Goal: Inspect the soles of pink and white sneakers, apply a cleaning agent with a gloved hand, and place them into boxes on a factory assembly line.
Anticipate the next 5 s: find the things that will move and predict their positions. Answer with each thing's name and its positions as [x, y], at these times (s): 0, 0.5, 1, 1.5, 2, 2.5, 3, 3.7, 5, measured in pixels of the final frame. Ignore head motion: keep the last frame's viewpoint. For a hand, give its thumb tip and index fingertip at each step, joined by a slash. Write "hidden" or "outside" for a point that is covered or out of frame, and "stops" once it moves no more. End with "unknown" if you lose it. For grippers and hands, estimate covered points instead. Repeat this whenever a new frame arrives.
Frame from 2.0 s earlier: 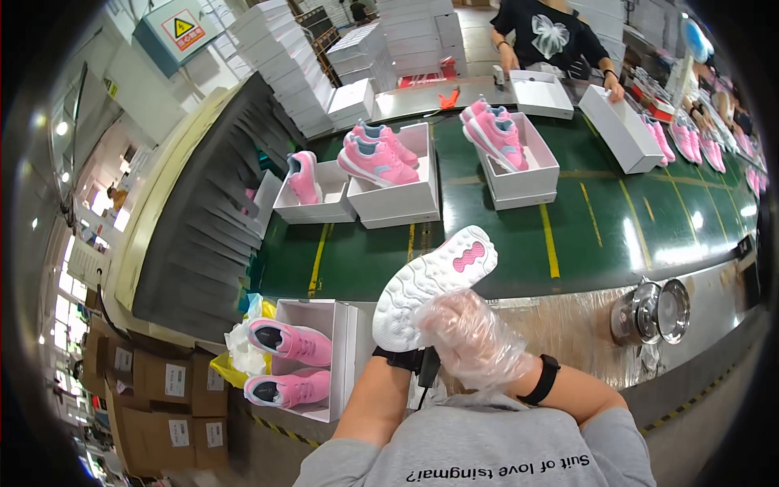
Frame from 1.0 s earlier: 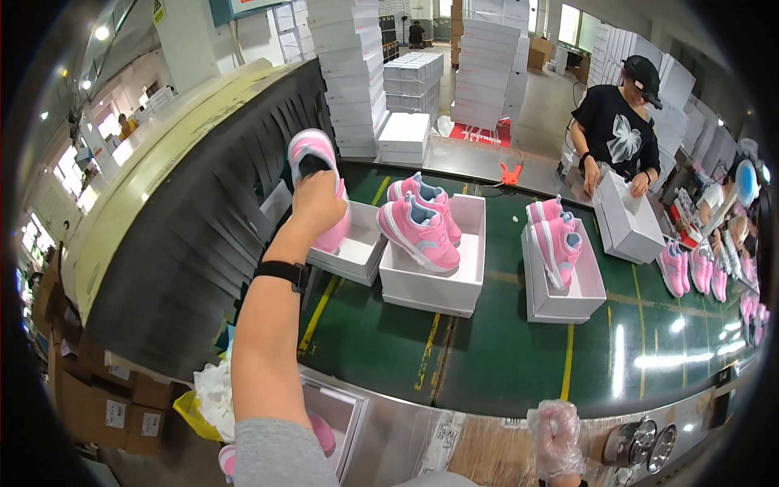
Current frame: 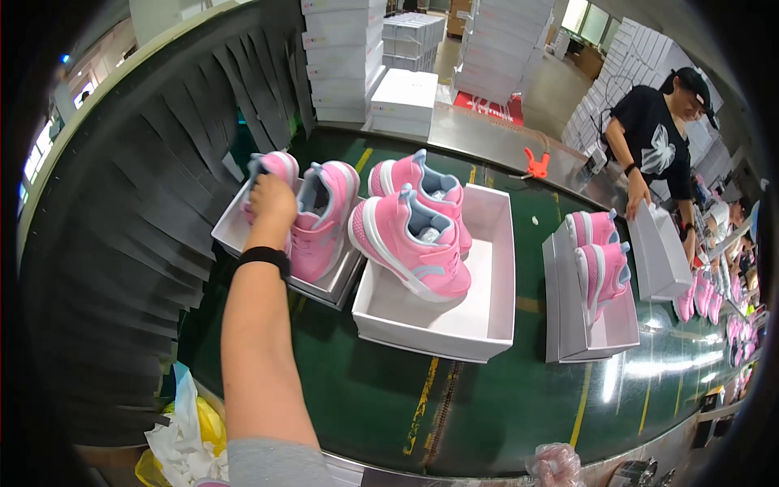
pink and white sneaker: [323, 219] [315, 213] [300, 194] [297, 205] stops
pink and white sneaker: [270, 183] [282, 168] [280, 260] stops
pink and white sneaker: [409, 247] [409, 247] [409, 247] [409, 247] [451, 272] [572, 299] [581, 284] [581, 468] outside
pink and white sneaker: [420, 192] [420, 192] [420, 192] [420, 192] [455, 227] [590, 262] [632, 306] stops
open white shoebox: [438, 286] [438, 286] [438, 286] [438, 286] [449, 296] [566, 330] [478, 296] stops
left hand: [282, 192]/[267, 182] [283, 190]/[281, 180] [287, 217]/[302, 208] [416, 215]/[422, 201] [453, 236]/[449, 227] [584, 263]/[578, 261] [570, 279]/[571, 276] [595, 476]/[596, 467] outside
right hand: [543, 463]/[539, 458] [540, 467]/[536, 460] [539, 470]/[536, 462] [554, 475]/[550, 465] [563, 475]/[567, 469] [588, 472]/[592, 467] outside/[652, 475] [657, 478]/[657, 473] outside

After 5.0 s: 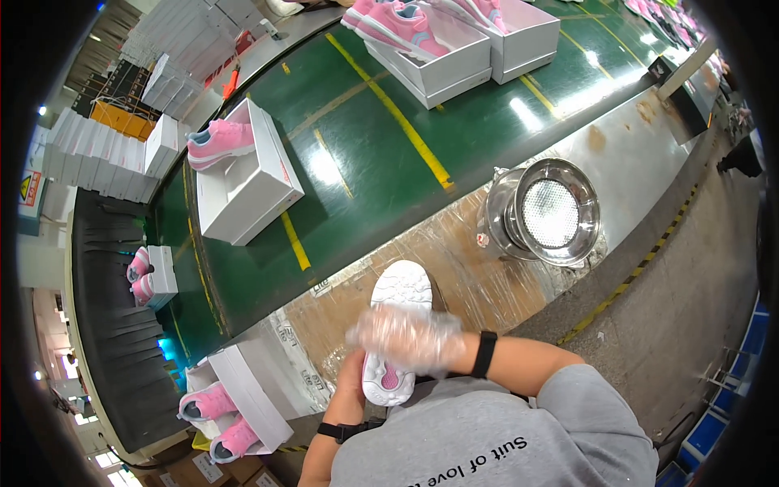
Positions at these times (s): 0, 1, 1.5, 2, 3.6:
pink and white sneaker: [397, 331] [304, 269] [252, 271] [246, 271] [165, 258]
pink and white sneaker: [222, 144] [222, 144] [222, 144] [222, 144] [217, 185]
white cleaning wad: hidden hidden hidden [245, 379] [353, 271]
left hand: [365, 332]/[387, 334] [318, 297]/[315, 270] [222, 295]/[248, 288] [214, 286]/[240, 262] [194, 189]/[194, 188]
right hand: [374, 327]/[374, 326] [338, 352]/[325, 343] [256, 353]/[233, 343] [269, 373]/[242, 372] [357, 252]/[365, 252]

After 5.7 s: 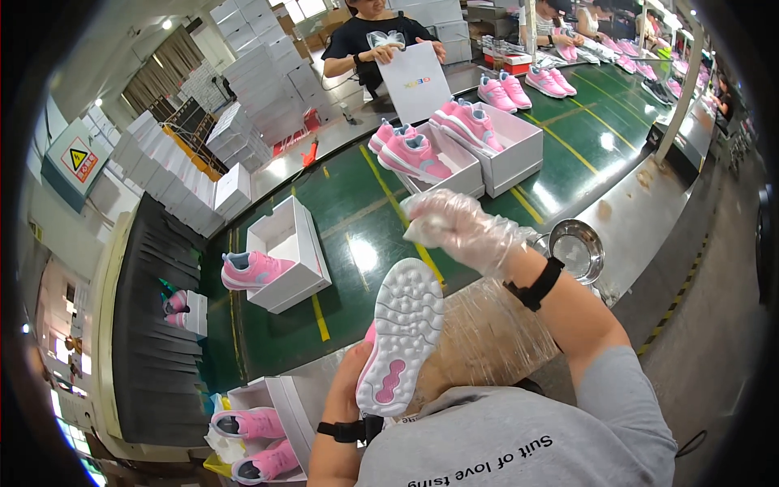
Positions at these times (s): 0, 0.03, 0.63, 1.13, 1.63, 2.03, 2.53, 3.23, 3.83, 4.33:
pink and white sneaker: [400, 336] [401, 335] [408, 306] [366, 297] [380, 321] [359, 332] [230, 234] [241, 264] stops
pink and white sneaker: [413, 157] [413, 157] [413, 157] [413, 157] [413, 157] [413, 157] [413, 157] [413, 157] [372, 162] [426, 249]
white cleaning wad: [421, 230] [417, 238] [409, 218] [426, 377] [401, 239] [422, 255] [458, 307] [457, 300] [573, 245] [569, 232]
left hand: [377, 336]/[393, 335] [377, 335]/[393, 335] [380, 306]/[407, 302] [341, 298]/[365, 281] [354, 328]/[379, 317] [341, 336]/[347, 335] [232, 240]/[233, 239] [332, 200]/[334, 184] [351, 166]/[346, 159] [395, 244]/[414, 247]
right hand: [423, 237]/[411, 223] [422, 237]/[409, 223] [421, 241]/[408, 225] [442, 384]/[421, 382] [413, 261]/[396, 246] [421, 254]/[413, 245] [456, 313]/[454, 306] [456, 302]/[456, 287] [575, 254]/[575, 246] [575, 245]/[565, 230]

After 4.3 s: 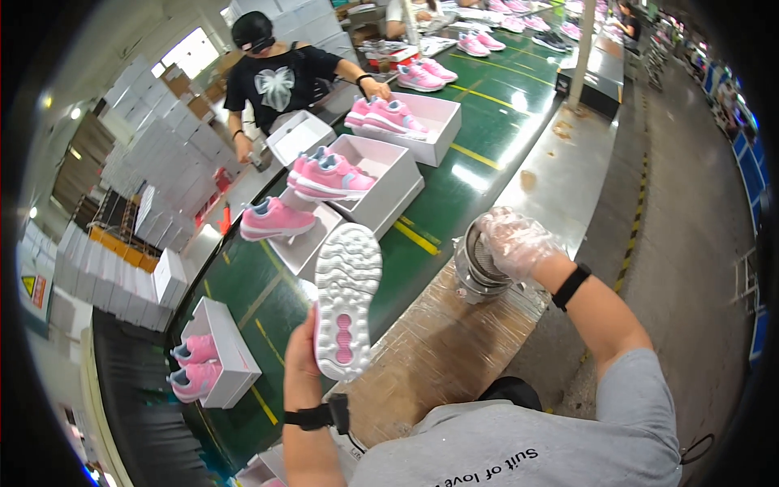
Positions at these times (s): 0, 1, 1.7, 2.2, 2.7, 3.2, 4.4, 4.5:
pink and white sneaker: [346, 301] [382, 339] [387, 352] [376, 356] [385, 324] [357, 321] [373, 337] [375, 336]
white cleaning wad: [489, 234] hidden hidden [392, 294] hidden hidden [385, 256] [384, 259]
left hand: [314, 307]/[335, 301] [354, 350]/[377, 334] [349, 361]/[368, 344] [352, 370]/[370, 352] [351, 328]/[381, 317] [324, 330]/[351, 311] [355, 350]/[370, 332] [354, 347]/[371, 330]
right hand: [499, 246]/[484, 233] [403, 304]/[385, 289] [372, 371]/[345, 372] [402, 313]/[382, 311] [381, 287]/[368, 272] [452, 381]/[426, 386] [388, 263]/[378, 254] [387, 269]/[376, 260]

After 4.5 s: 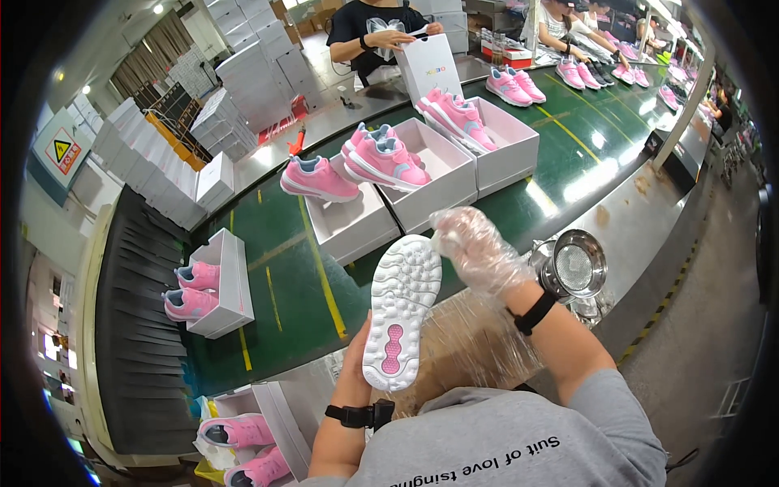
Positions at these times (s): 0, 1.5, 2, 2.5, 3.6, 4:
pink and white sneaker: [402, 313] [332, 225] stops
pink and white sneaker: [318, 180] [309, 174] [383, 231] [491, 297] [499, 309] [524, 288]
white cleaning wad: [444, 239] hidden [474, 245] hidden hidden [551, 206]
left hand: [377, 316]/[399, 305] [302, 184]/[302, 185] [332, 246]/[350, 249] [442, 298]/[456, 303] [445, 307]/[467, 298] [470, 282]/[487, 277]
right hand: [444, 249]/[437, 236] [492, 297]/[490, 286] [476, 266]/[471, 235] [484, 355]/[466, 344] [541, 319]/[535, 310] [553, 242]/[540, 222]

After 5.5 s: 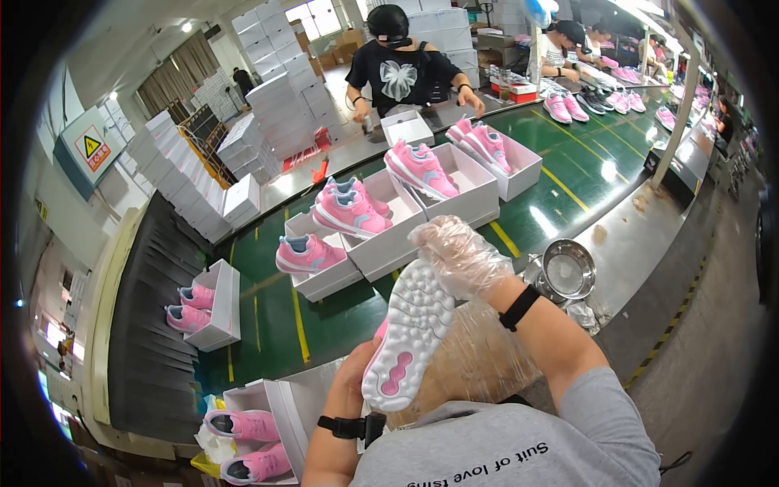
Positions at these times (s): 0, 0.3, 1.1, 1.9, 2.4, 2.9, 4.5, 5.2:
pink and white sneaker: [409, 335] [382, 338] [289, 233] stops
pink and white sneaker: [351, 213] [351, 213] [351, 213] [347, 222] [421, 285] [448, 323] [449, 296] [434, 290]
white cleaning wad: [425, 241] [444, 271] [472, 316] [498, 319] [499, 260] [477, 237] hidden hidden
left hand: [375, 334]/[395, 338] [356, 339]/[375, 342] [282, 236]/[282, 236] [337, 233]/[329, 208] [394, 282]/[413, 278] [418, 322]/[429, 314] [426, 290]/[443, 288] [407, 287]/[427, 281]
right hand: [422, 266]/[412, 255] [396, 300]/[383, 285] [467, 320]/[466, 312] [496, 315]/[499, 306] [498, 267]/[501, 241] [474, 265]/[464, 253] [497, 273]/[487, 264] [498, 351]/[480, 345]

